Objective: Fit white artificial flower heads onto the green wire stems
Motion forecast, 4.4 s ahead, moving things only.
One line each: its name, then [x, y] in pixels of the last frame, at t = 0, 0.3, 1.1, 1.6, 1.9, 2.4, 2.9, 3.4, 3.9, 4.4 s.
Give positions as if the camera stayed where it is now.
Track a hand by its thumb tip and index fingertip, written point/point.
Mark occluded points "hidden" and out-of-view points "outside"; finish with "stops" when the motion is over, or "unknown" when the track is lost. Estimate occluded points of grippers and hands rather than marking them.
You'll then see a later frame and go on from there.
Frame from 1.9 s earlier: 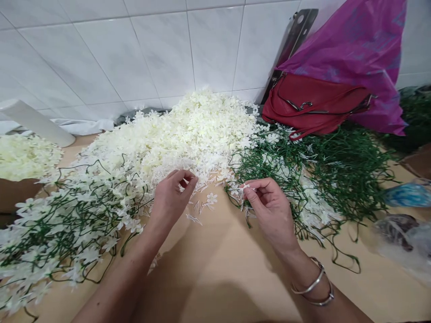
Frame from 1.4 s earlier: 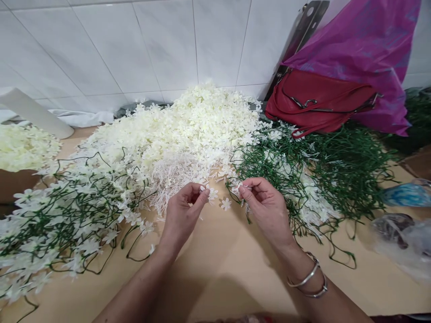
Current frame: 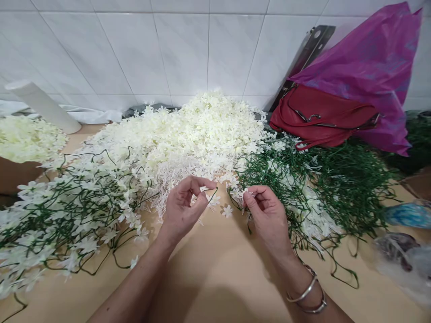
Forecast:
white artificial flower head: [244, 193] [240, 195] [231, 207] [230, 209] [226, 209] [231, 209] [229, 211] [232, 208] [221, 246] [220, 245]
green wire stem: [213, 195] [217, 196] [223, 214] [221, 218] [220, 218] [223, 217] [218, 217] [223, 218] [206, 250] [207, 238]
left hand: [206, 193]/[199, 200] [217, 193]/[215, 200] [224, 205]/[225, 204] [226, 208]/[225, 211] [225, 208]/[224, 213] [226, 207]/[226, 209] [226, 207]/[225, 215] [225, 206]/[226, 208] [216, 243]/[220, 243] [222, 201]/[225, 202]
right hand: [244, 191]/[246, 194] [240, 194]/[243, 195] [232, 203]/[231, 204] [227, 206]/[231, 209] [225, 206]/[229, 210] [230, 205]/[231, 207] [227, 208]/[231, 210] [231, 204]/[231, 201] [226, 215]/[221, 217] [225, 209]/[219, 213]

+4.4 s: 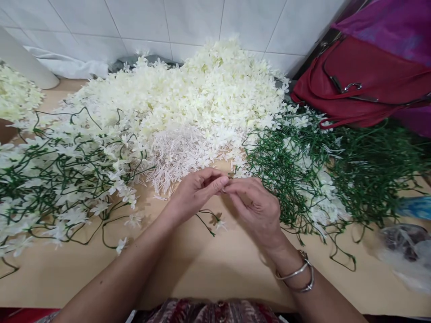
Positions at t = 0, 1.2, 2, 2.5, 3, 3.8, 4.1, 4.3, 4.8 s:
white artificial flower head: hidden [204, 162] [215, 168] [232, 178] [233, 176] [233, 178] [233, 178] [234, 179] [238, 179]
left hand: [229, 180]/[231, 180] [212, 163]/[204, 154] [214, 165]/[213, 164] [228, 179]/[228, 177] [232, 179]/[231, 177] [226, 181]/[231, 178] [229, 182]/[231, 178] [231, 183]/[233, 179] [222, 176]/[226, 172]
right hand: [231, 189]/[224, 192] [225, 182]/[220, 178] [238, 180]/[235, 178] [233, 181]/[240, 179] [236, 180]/[243, 177] [236, 180]/[234, 174] [239, 179]/[236, 175] [241, 179]/[238, 178] [248, 175]/[248, 175]

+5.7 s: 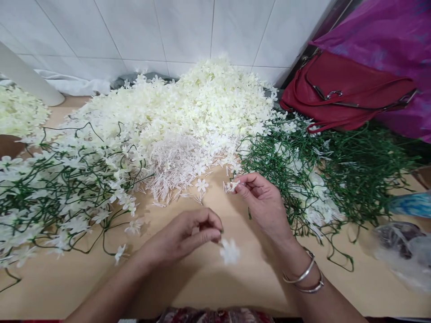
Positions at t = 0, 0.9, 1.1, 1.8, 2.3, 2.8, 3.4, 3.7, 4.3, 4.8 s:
green wire stem: [217, 240] [201, 214] [199, 214] [207, 219] [210, 222] [210, 222] [210, 224] [202, 229] hidden hidden
white artificial flower head: [232, 186] [216, 211] [214, 213] [219, 213] [217, 211] [219, 213] [217, 213] [212, 207] hidden hidden
left hand: [221, 231]/[221, 234] [211, 212]/[212, 213] [211, 212]/[212, 215] [211, 211]/[214, 213] [211, 212]/[213, 212] [213, 214]/[215, 214] [212, 213]/[213, 216] [205, 207]/[204, 207] [154, 233]/[156, 216] [183, 231]/[187, 214]
right hand: [234, 184]/[235, 184] [219, 208]/[218, 211] [217, 210]/[217, 213] [216, 208]/[219, 210] [214, 208]/[218, 207] [216, 209]/[221, 212] [216, 209]/[220, 213] [219, 197]/[219, 199] [218, 199]/[217, 200] [212, 197]/[210, 198]

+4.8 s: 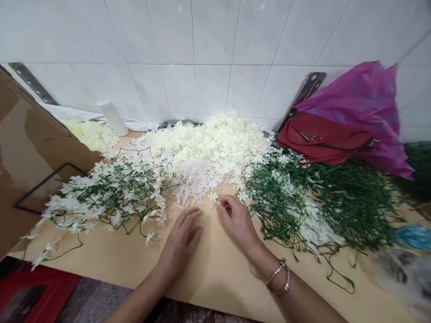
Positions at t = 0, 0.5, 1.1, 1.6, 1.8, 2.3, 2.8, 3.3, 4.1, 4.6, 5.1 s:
white artificial flower head: [213, 197] [203, 205] [191, 219] [195, 195] [198, 192] [206, 197] [206, 195] [207, 197] [206, 193] [208, 196] [227, 181]
left hand: [197, 227]/[202, 214] [192, 222]/[193, 208] [190, 219]/[192, 217] [195, 190]/[194, 192] [199, 187]/[194, 190] [206, 192]/[203, 194] [206, 195]/[203, 193] [208, 197]/[205, 195] [206, 192]/[206, 193] [207, 194]/[208, 195] [202, 196]/[203, 193]
right hand: [221, 203]/[219, 205] [208, 203]/[209, 208] [205, 179]/[204, 179] [218, 180]/[215, 182] [215, 182]/[213, 186] [210, 196]/[212, 200] [208, 197]/[210, 200] [207, 198]/[211, 202] [207, 193]/[210, 197] [208, 195]/[210, 194] [227, 180]/[233, 183]

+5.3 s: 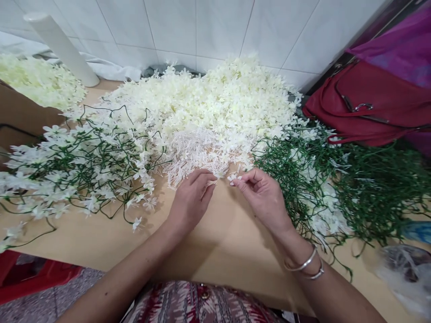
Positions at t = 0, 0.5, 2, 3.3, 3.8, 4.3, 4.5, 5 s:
white artificial flower head: [233, 179] [233, 183] [217, 205] [227, 188] [223, 195] [221, 196] [221, 196] [224, 202]
green wire stem: hidden hidden hidden [212, 203] [214, 212] [213, 215] [213, 217] [212, 222]
left hand: [211, 183]/[217, 180] [212, 169]/[213, 170] [251, 148]/[250, 148] [211, 188]/[213, 185] [214, 193]/[216, 193] [216, 195]/[216, 197] [217, 195]/[217, 200] [219, 201]/[218, 207]
right hand: [235, 179]/[240, 184] [235, 183]/[236, 184] [220, 209]/[222, 210] [227, 187]/[228, 188] [223, 193]/[224, 194] [222, 194]/[223, 195] [221, 195]/[220, 192] [224, 201]/[226, 200]

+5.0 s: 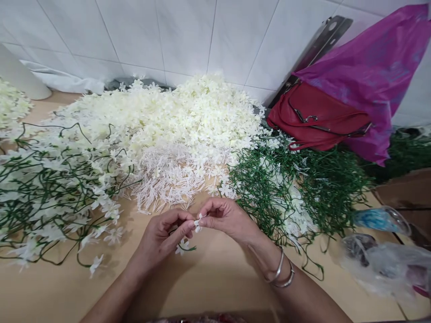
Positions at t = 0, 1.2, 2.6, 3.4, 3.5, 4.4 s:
left hand: [194, 222]/[193, 228] [195, 218]/[193, 223] [193, 218]/[196, 219] [192, 217]/[194, 225] stops

